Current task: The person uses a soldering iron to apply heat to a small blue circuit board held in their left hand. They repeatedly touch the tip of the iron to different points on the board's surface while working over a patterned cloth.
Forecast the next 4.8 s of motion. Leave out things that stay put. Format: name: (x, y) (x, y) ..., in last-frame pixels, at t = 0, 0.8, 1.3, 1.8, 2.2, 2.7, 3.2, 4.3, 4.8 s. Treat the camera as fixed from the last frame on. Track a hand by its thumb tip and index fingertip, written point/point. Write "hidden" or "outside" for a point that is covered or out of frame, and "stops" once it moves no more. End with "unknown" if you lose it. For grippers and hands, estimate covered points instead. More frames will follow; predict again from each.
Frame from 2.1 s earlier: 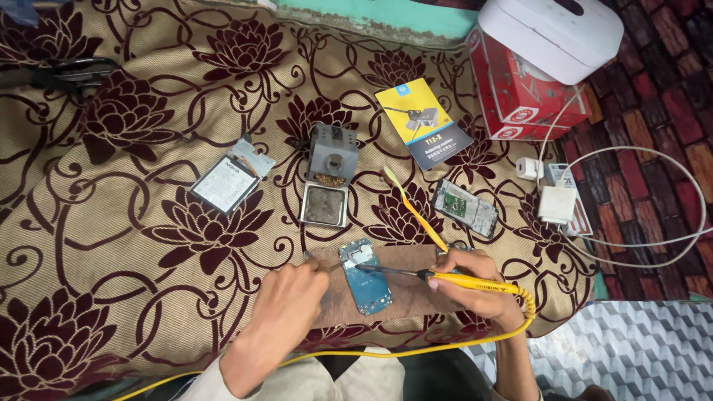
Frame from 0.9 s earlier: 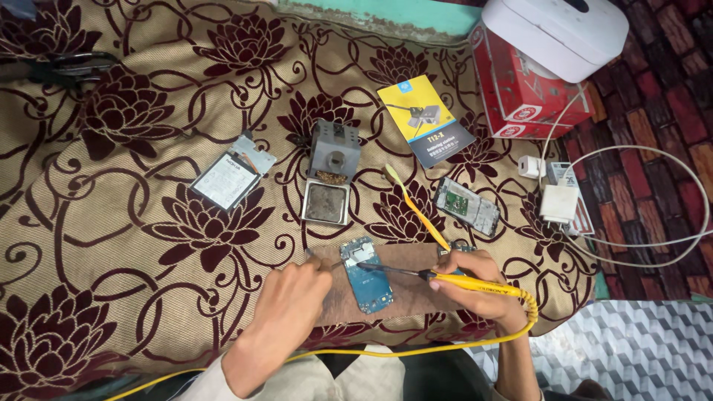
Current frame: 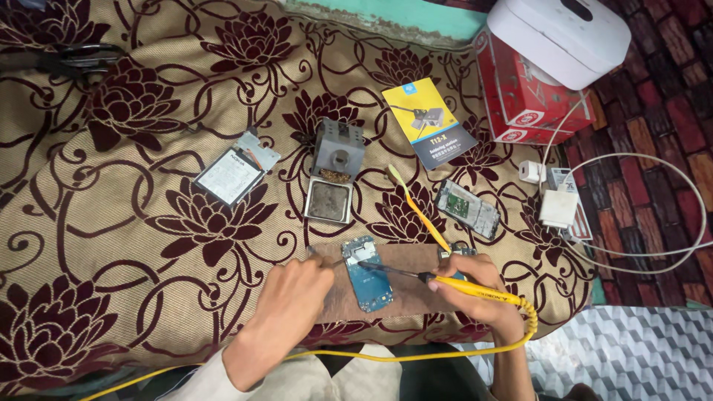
left hand: (316, 293)/(319, 286) (302, 286)/(311, 271) (299, 281)/(307, 274) (302, 285)/(308, 276) (306, 286)/(309, 279) (306, 289)/(308, 282) (309, 293)/(311, 285) (308, 292)/(309, 281) (303, 289)/(307, 280)
right hand: (435, 287)/(451, 283) (434, 281)/(448, 280) (435, 277)/(446, 279) (432, 287)/(440, 279) (432, 290)/(441, 279) (428, 282)/(441, 282) (421, 289)/(435, 292) stops

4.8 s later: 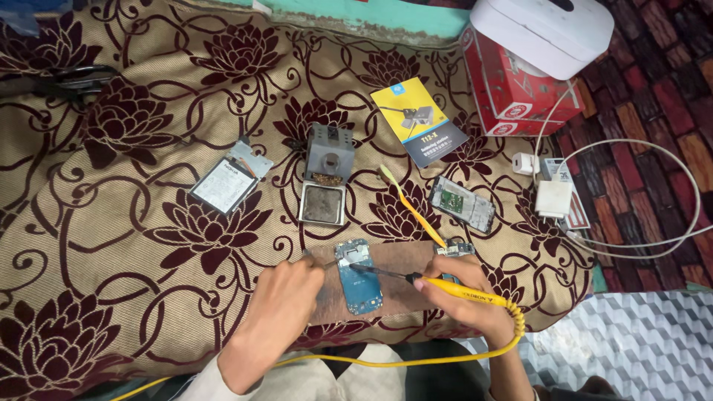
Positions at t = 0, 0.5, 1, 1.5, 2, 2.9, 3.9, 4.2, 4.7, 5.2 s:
yellow soldering iron: (444, 285) (445, 285) (448, 287) (451, 278) (450, 279) (449, 280) (434, 295) (435, 294) (438, 291) (435, 297)
right hand: (420, 285)/(434, 286) (420, 285)/(434, 283) (425, 287)/(435, 285) (431, 277)/(442, 274) (426, 281)/(439, 278) (426, 281)/(438, 277) (412, 293)/(425, 291) (413, 292)/(425, 289) (414, 288)/(426, 286) (409, 294)/(423, 295)

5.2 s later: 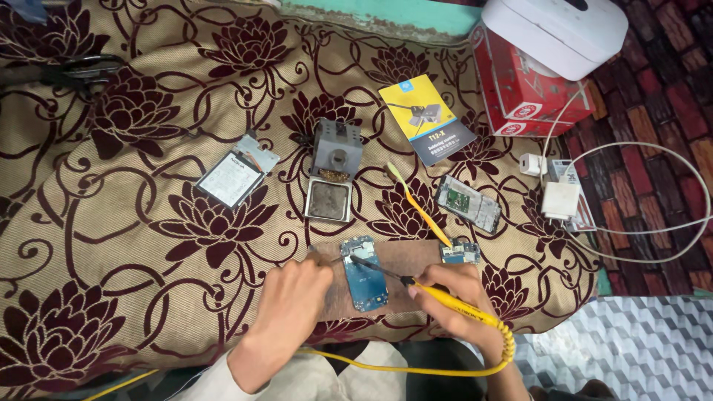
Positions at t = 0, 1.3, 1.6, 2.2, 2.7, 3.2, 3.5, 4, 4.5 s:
yellow soldering iron: (439, 296) (437, 302) (436, 301) (436, 301) (448, 292) (442, 313) (438, 323) (427, 338) (431, 339)
right hand: (412, 293)/(426, 294) (410, 295)/(424, 302) (410, 295)/(424, 304) (412, 294)/(424, 304) (422, 291)/(431, 291) (420, 306)/(430, 308) (416, 311)/(425, 309) (402, 317)/(415, 324) (405, 322)/(416, 330)

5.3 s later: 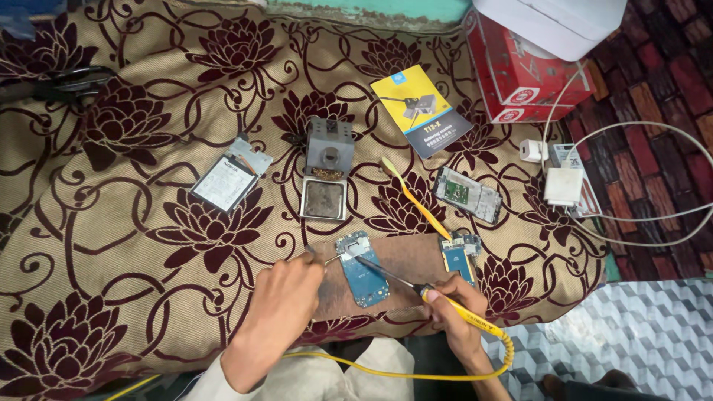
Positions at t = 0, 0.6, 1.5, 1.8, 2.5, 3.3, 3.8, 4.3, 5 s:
yellow soldering iron: (449, 304) (440, 317) (433, 328) (430, 330) (434, 323) (438, 314) (439, 311) (438, 310) (446, 299)
left hand: (308, 289)/(312, 278) (308, 291)/(308, 284) (307, 288)/(309, 280) (301, 281)/(305, 269) (297, 281)/(305, 265) (300, 285)/(307, 261) (309, 270)/(313, 263) (296, 274)/(305, 259) (306, 279)/(299, 282)
right hand: (433, 293)/(438, 302) (419, 305)/(427, 305) (408, 313)/(413, 316) (405, 318)/(415, 320) (413, 310)/(412, 307) (416, 305)/(423, 300) (416, 305)/(422, 298) (414, 304)/(422, 298) (429, 291)/(435, 297)

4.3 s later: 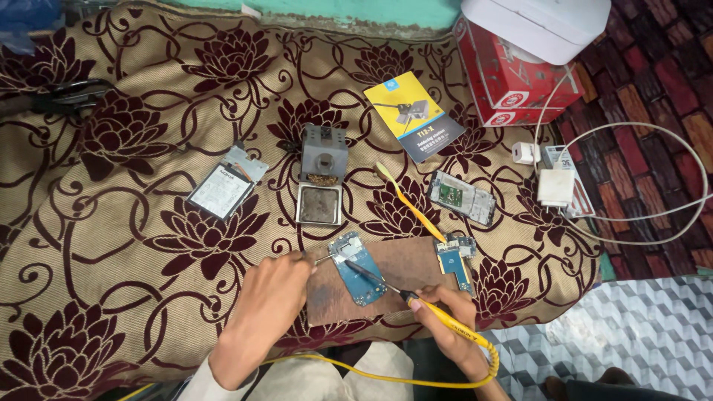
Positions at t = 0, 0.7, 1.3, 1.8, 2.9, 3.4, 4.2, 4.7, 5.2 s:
yellow soldering iron: (437, 313) (444, 301) stops
thin metal tweezers: (322, 260) (319, 275) stops
left hand: (294, 280)/(303, 265) (304, 285)/(297, 288) (299, 291)/(300, 287) (302, 292)/(305, 284) (299, 296)/(304, 285) stops
right hand: (412, 308)/(420, 301) (427, 295)/(434, 300) stops

